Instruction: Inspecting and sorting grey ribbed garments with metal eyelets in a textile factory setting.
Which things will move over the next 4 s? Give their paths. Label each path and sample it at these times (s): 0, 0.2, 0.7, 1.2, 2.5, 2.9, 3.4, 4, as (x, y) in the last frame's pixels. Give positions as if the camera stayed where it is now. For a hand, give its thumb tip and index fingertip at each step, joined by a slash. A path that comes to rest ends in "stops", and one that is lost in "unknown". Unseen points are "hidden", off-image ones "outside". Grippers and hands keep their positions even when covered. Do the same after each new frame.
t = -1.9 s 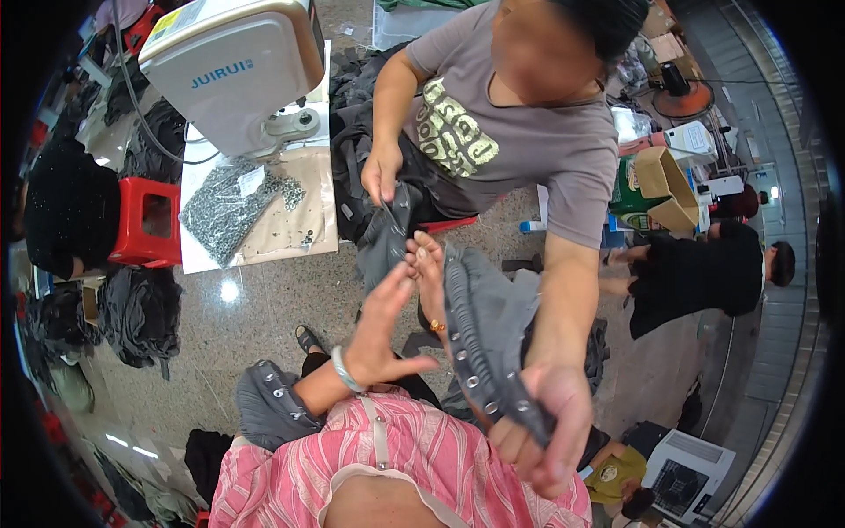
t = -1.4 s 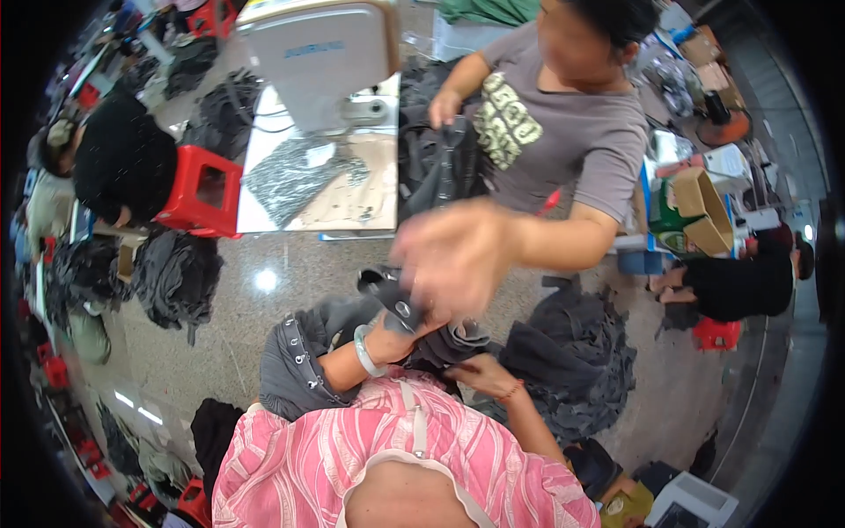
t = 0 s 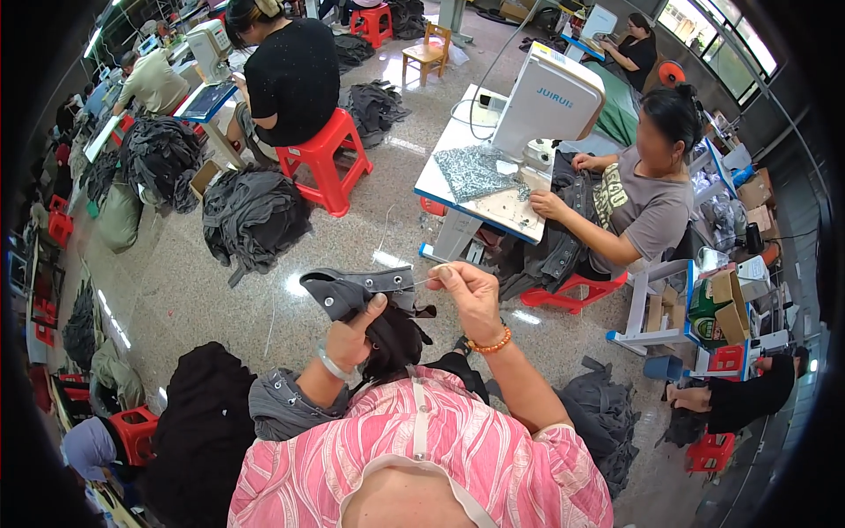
bundle of grey ribbed garments: (288, 407) (290, 402) (301, 401) (303, 400) (308, 391) (311, 388) stops
grey ribbed garment with eyelets: (372, 310) (379, 309) (391, 312) (386, 319) (395, 314) (399, 314) (406, 318) (395, 315)
left hand: (378, 296)/(384, 289) (382, 289)/(388, 286) (398, 293)/(403, 287) (388, 293)/(397, 289) (401, 295)/(407, 292) (407, 295)/(414, 293) (410, 300)/(415, 295) (401, 296)/(403, 291)
right hand: (445, 270)/(430, 274) (454, 271)/(435, 279) (431, 296)/(435, 289) (473, 281)/(475, 284) (436, 293)/(437, 294) (435, 295)/(436, 300) (452, 294)/(451, 300) (475, 293)/(476, 291)

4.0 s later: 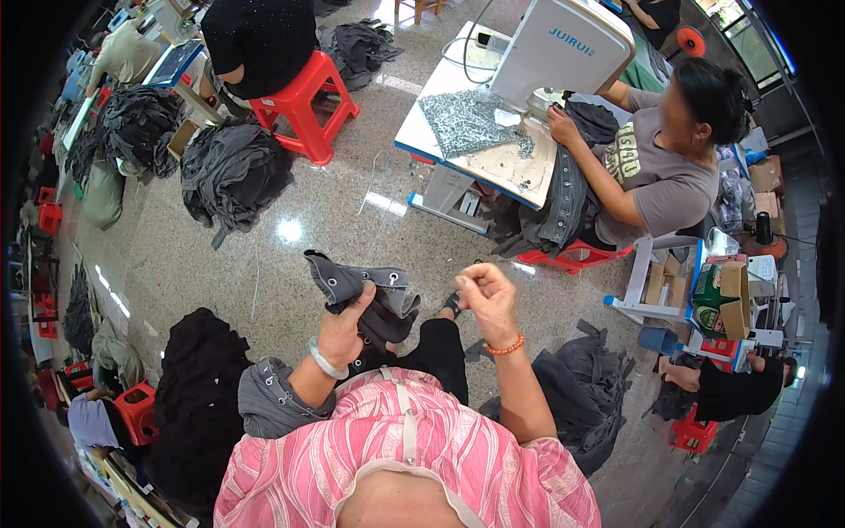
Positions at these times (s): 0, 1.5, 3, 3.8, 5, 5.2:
bundle of grey ribbed garments: (277, 400) (279, 396) (279, 377) (286, 360) (189, 378) (198, 377)
grey ribbed garment with eyelets: (370, 297) (376, 286) (411, 288) hidden hidden hidden
grey ribbed garment with eyelets: hidden hidden (563, 320) (563, 320) (123, 266) (133, 268)
left hand: (369, 286)/(373, 278) (385, 286)/(386, 273) (360, 276)/(381, 259) (398, 276)/(414, 262) (146, 303)/(153, 273) (151, 327)/(154, 295)
right hand: (461, 279)/(462, 275) (410, 322)/(412, 268) (435, 297)/(422, 258) (477, 371)/(484, 358) (319, 271)/(313, 245) (330, 242)/(331, 232)

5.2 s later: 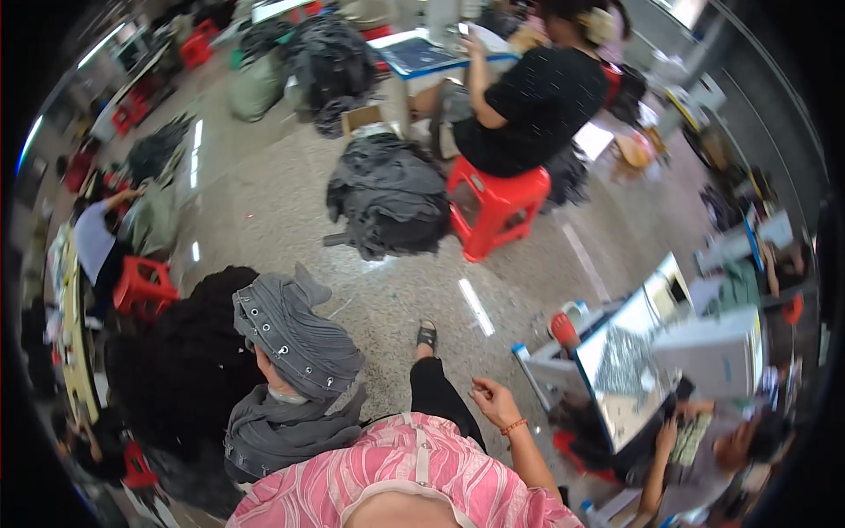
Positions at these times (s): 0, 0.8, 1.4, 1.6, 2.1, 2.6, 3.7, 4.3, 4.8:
bundle of grey ribbed garments: (284, 436) (200, 303) (143, 178) (138, 153) (142, 122) (145, 95) (161, 54) stops
grey ribbed garment with eyelets: (298, 337) (190, 205) (147, 124) (141, 112) (151, 89) (154, 73) (168, 45) (170, 33) (161, 42)
left hand: (251, 347)/(274, 320) (172, 250)/(186, 226) (132, 163)/(143, 150) (132, 143)/(143, 134) (143, 110)/(153, 106) (143, 90)/(151, 86) (159, 53)/(165, 51) (165, 41)/(169, 39) (154, 48)/(156, 48)
right hand: (472, 393)/(475, 380) (329, 244)/(328, 236) (257, 160)/(261, 160) (217, 132)/(219, 133) (213, 109)/(217, 111) (184, 63)/(183, 66) (182, 9)/(179, 9) (178, 36)/(176, 40) (169, 46)/(166, 51)

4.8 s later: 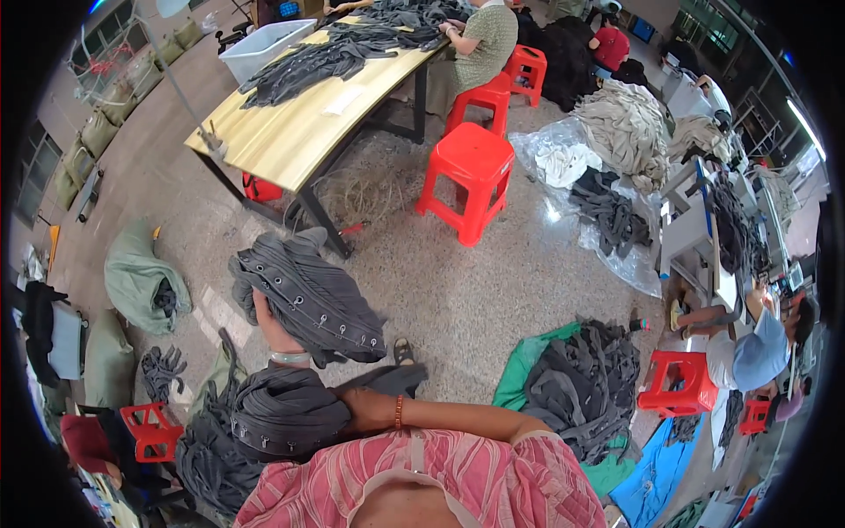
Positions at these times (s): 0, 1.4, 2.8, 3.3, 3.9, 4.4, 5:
bundle of grey ribbed garments: (288, 412) (297, 121) (303, 131) (303, 121) (302, 120) (303, 113) (307, 108)
grey ribbed garment with eyelets: (310, 297) (287, 107) (265, 122) (265, 122) (265, 122) (265, 122) hidden
left hand: (255, 284)/(277, 264) (251, 102)/(258, 95) (333, 144)/(326, 151) (423, 155)/(427, 159) (403, 162)/(406, 164) (398, 172)/(399, 174) (336, 136)/(319, 130)
right hand: (340, 436)/(318, 386) (323, 107)/(317, 105) (331, 102)/(325, 98) (342, 97)/(334, 95) (344, 98)/(334, 96) (334, 97)/(328, 96) (396, 31)/(390, 26)

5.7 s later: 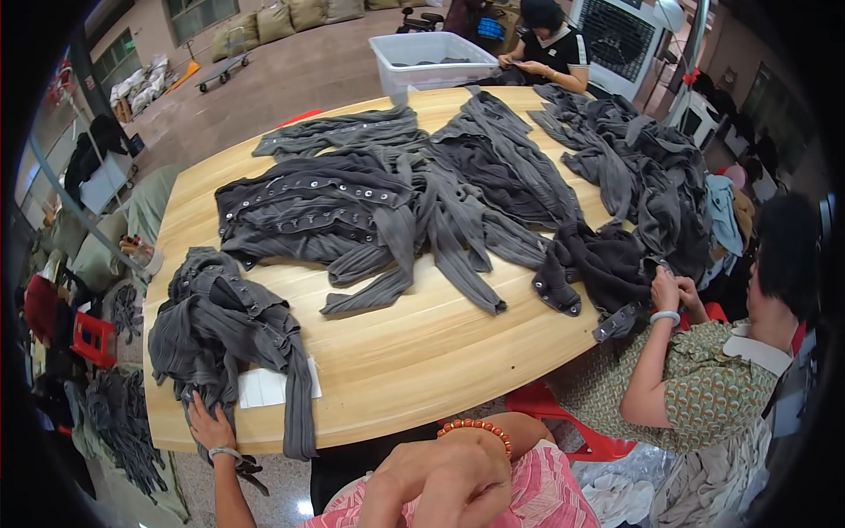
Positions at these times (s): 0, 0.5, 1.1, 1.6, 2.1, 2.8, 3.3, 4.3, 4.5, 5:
grey ribbed garment with eyelets: hidden hidden hidden hidden hidden hidden (316, 356) (322, 355) (341, 349) (355, 322)
left hand: (215, 407)/(192, 392) (213, 403)/(192, 388) (212, 400)/(191, 384) (209, 405)/(190, 389) (199, 407)/(192, 398) (262, 342)/(261, 320) (252, 392)/(224, 359) (300, 431)/(280, 393) (316, 430)/(306, 398) (292, 373)/(276, 343)
right hand: outside (432, 388)/(426, 358) (524, 380)/(565, 362) (542, 388)/(590, 335) (496, 302)/(524, 262) (317, 391)/(324, 311) (377, 354)/(364, 326) (360, 351)/(333, 337) (374, 336)/(356, 324) (379, 351)/(419, 300)

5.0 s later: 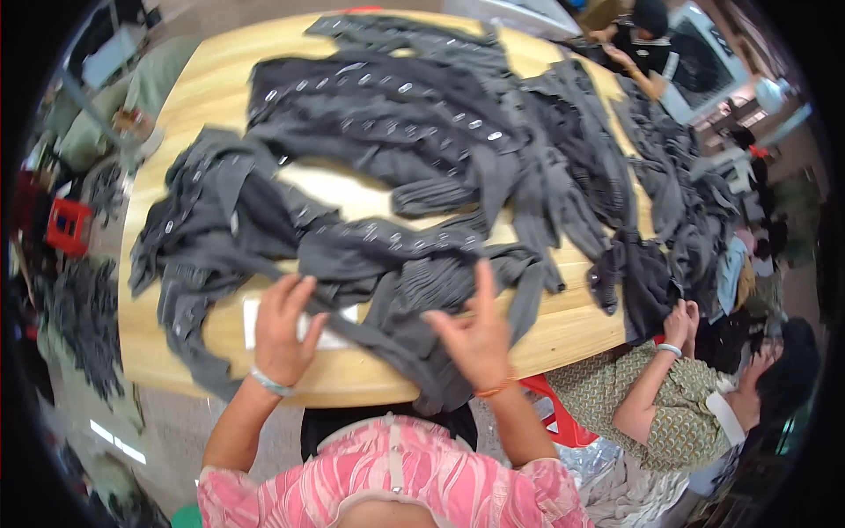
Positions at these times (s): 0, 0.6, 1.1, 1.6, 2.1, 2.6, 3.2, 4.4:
grey ribbed garment with eyelets: (409, 271) (461, 264) (434, 296) (420, 312) (433, 316) (523, 335) (769, 386) (681, 349)
left hand: (320, 320)/(309, 283) (307, 237)/(326, 210) (276, 260)/(290, 231) (217, 275)/(231, 246) (323, 321)/(326, 265) (488, 359)/(509, 330) unknown
right hand: (435, 312)/(487, 263) (552, 265)/(557, 230) (525, 318)/(530, 283) (518, 365)/(521, 358) (493, 352)/(504, 310) (551, 348)/(559, 340) (603, 289)/(623, 264) (733, 292)/(734, 263)

